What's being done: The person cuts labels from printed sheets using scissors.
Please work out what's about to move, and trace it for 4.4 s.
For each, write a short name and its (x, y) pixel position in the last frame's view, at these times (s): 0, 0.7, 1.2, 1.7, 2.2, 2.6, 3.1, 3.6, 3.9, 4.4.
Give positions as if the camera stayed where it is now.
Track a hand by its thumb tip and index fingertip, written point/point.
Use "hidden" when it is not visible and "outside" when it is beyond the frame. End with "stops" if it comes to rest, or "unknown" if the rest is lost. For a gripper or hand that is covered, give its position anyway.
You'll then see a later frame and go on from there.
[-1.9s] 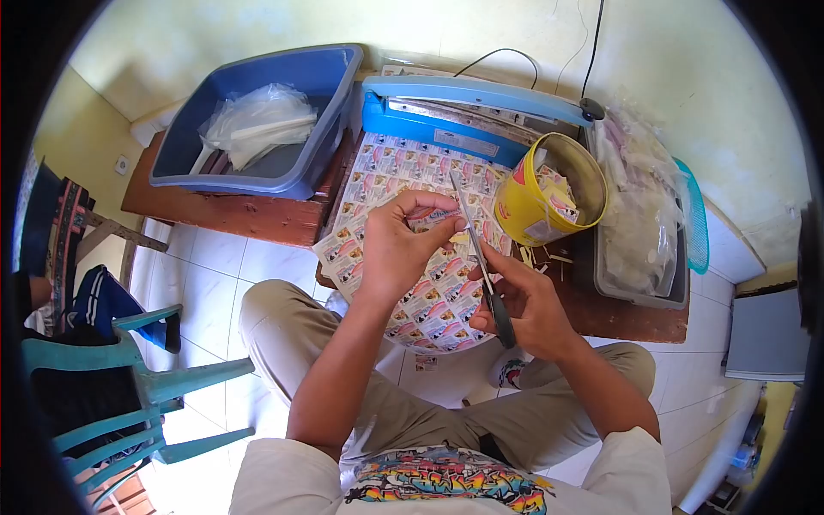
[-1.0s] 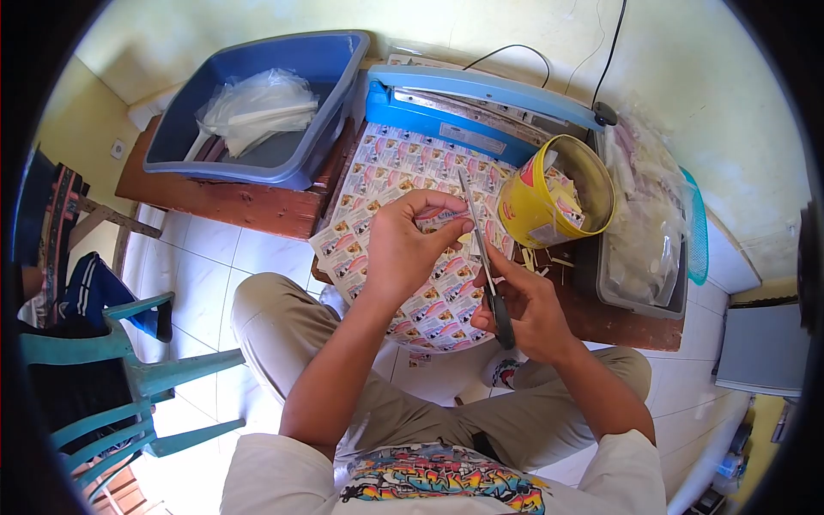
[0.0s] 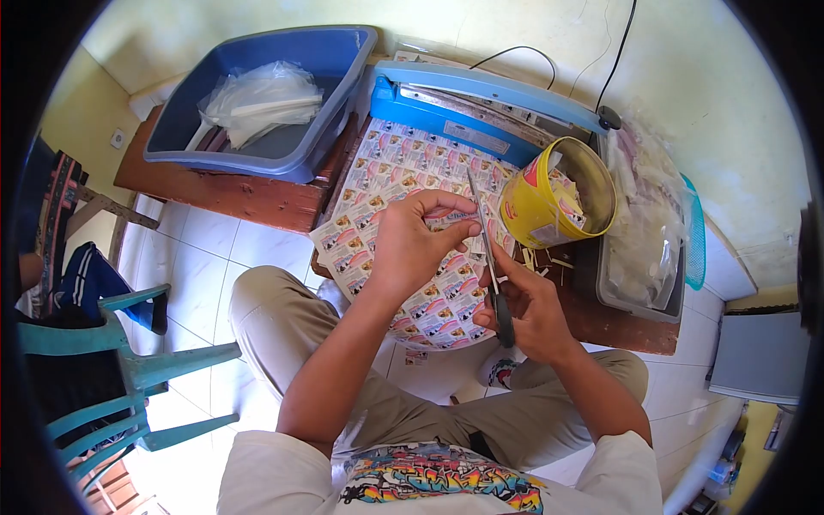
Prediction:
black-handled scissors: (493, 276) (496, 275) (496, 274) (500, 277) (492, 274) (494, 274) (484, 271) (488, 259) (482, 258) (474, 264)
left hand: (475, 228)/(470, 209) (482, 232)/(474, 212) (482, 235)/(475, 215) (487, 236)/(480, 217) (479, 239)/(473, 221) (481, 239)/(478, 223) (472, 236)/(468, 218) (467, 230)/(461, 207) (464, 227)/(455, 197) (464, 223)/(465, 196)
right hand: (472, 322)/(488, 239) (474, 319)/(490, 239) (474, 316)/(493, 239) (477, 318)/(496, 242) (474, 316)/(489, 242) (471, 314)/(492, 238) (460, 308)/(480, 238) (464, 286)/(487, 221) (472, 298)/(489, 242) (477, 298)/(480, 246)

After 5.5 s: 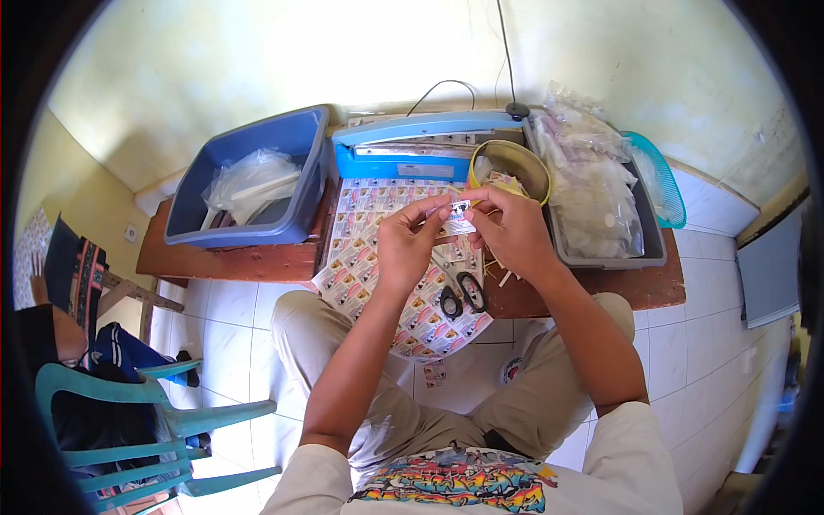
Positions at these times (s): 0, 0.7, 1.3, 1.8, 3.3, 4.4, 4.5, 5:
small stack of printed labels: (457, 218) (513, 181) (515, 181) (512, 184) hidden hidden hidden hidden
small strip of printed labels: hidden hidden hidden hidden (452, 245) (439, 228) (439, 231) (427, 226)
left hand: (447, 208)/(450, 198) (494, 191)/(491, 163) (499, 189)/(497, 166) (496, 185)/(493, 169) (444, 241)/(450, 228) (422, 226)/(422, 221) (421, 228)/(420, 222) (409, 227)/(399, 215)
right hand: (470, 214)/(464, 199) (533, 178)/(531, 163) (535, 179)/(534, 166) (531, 179)/(536, 163) (458, 262)/(459, 243) (454, 241)/(461, 224) (451, 240)/(457, 225) (446, 233)/(454, 210)

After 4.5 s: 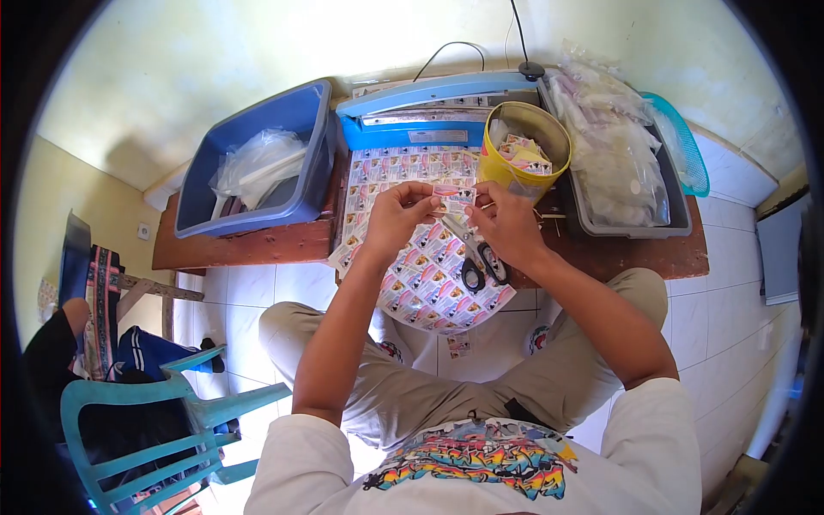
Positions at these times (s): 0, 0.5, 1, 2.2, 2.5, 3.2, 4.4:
small strip of printed labels: (456, 201) (442, 197) (455, 201) (445, 192) (446, 192) (429, 186) (435, 191)
left hand: (437, 199)/(435, 192) (423, 200)/(411, 187) (435, 206)/(436, 198) (442, 195)/(442, 187) (441, 197)/(438, 188) (434, 191)/(425, 185) (440, 196)/(431, 186)
right hand: (469, 210)/(475, 194) (464, 205)/(471, 179) (466, 200)/(470, 188) (472, 275)/(466, 231) (475, 259)/(469, 212) (457, 275)/(458, 213) (462, 277)/(462, 215)

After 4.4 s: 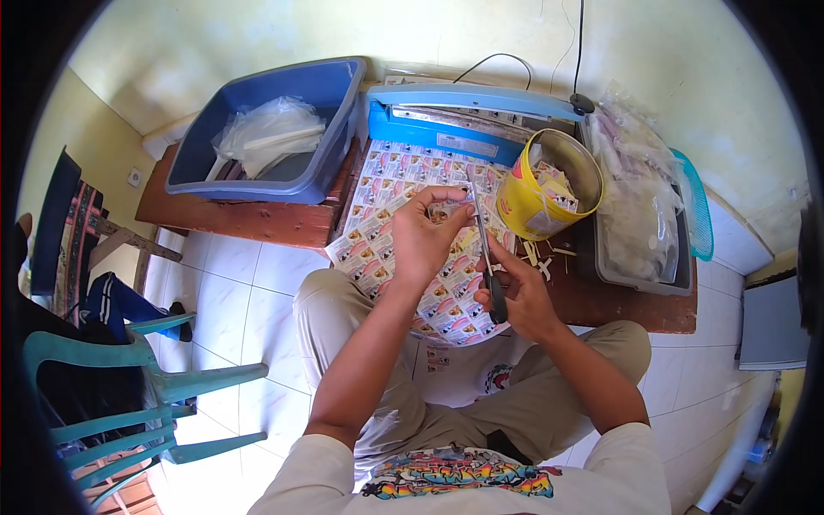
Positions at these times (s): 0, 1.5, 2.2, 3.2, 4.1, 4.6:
black-handled scissors: (488, 265) (492, 263) (495, 262) (497, 263) (496, 254) (488, 246)
small strip of printed labels: (463, 203) (469, 214) (471, 216) (473, 219) (460, 218) (453, 211)
left hand: (469, 211)/(460, 198) (476, 219)/(468, 205) (479, 221)/(471, 207) (483, 225)/(475, 212) (467, 225)/(463, 209) (455, 216)/(453, 197)
right hand: (474, 300)/(485, 234) (476, 292)/(489, 229) (480, 294)/(490, 232) (480, 294)/(491, 233) (480, 280)/(493, 229) (488, 287)/(488, 237)

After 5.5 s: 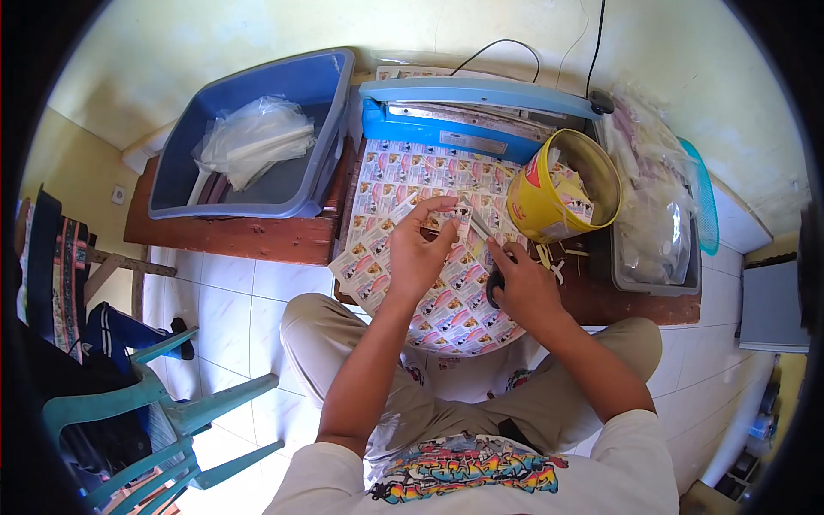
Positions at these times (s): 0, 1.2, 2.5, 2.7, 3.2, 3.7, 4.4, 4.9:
black-handled scissors: (494, 251) (500, 281) (497, 274) (494, 270) (502, 251) (504, 283) stops
small strip of printed labels: (455, 216) (492, 240) (487, 236) (485, 236) (471, 222) (468, 210) stops
left hand: (457, 222)/(452, 202) (488, 242)/(495, 221) (492, 247)/(490, 237) (490, 245)/(488, 236) (476, 230)/(474, 220) (474, 225)/(469, 211) (478, 229)/(475, 213) (480, 231)/(476, 215)
right hand: (498, 291)/(493, 241) (498, 255)/(498, 249) (493, 293)/(504, 256) (492, 292)/(501, 253) (505, 282)/(514, 229) (489, 319)/(497, 247) stops

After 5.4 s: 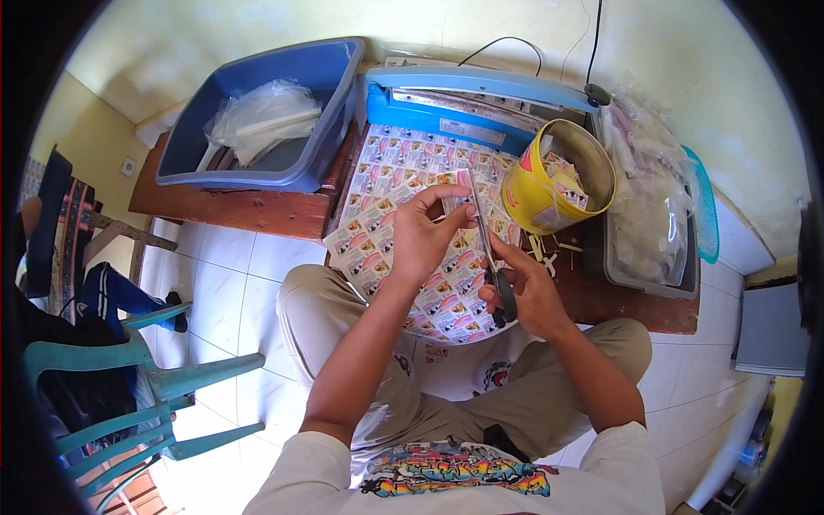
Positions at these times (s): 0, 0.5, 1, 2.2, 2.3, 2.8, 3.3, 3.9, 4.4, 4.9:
small strip of printed labels: (465, 192) (464, 192) (468, 196) (471, 209) (470, 209) (471, 211) (472, 213) (473, 217) stops
left hand: (468, 209)/(467, 194) (469, 210)/(466, 193) (473, 211)/(470, 195) (477, 219)/(476, 203) (476, 219)/(475, 203) (480, 221)/(479, 202) (481, 223)/(480, 205) (480, 226)/(480, 209) (481, 227)/(482, 211) (480, 230)/(483, 216)

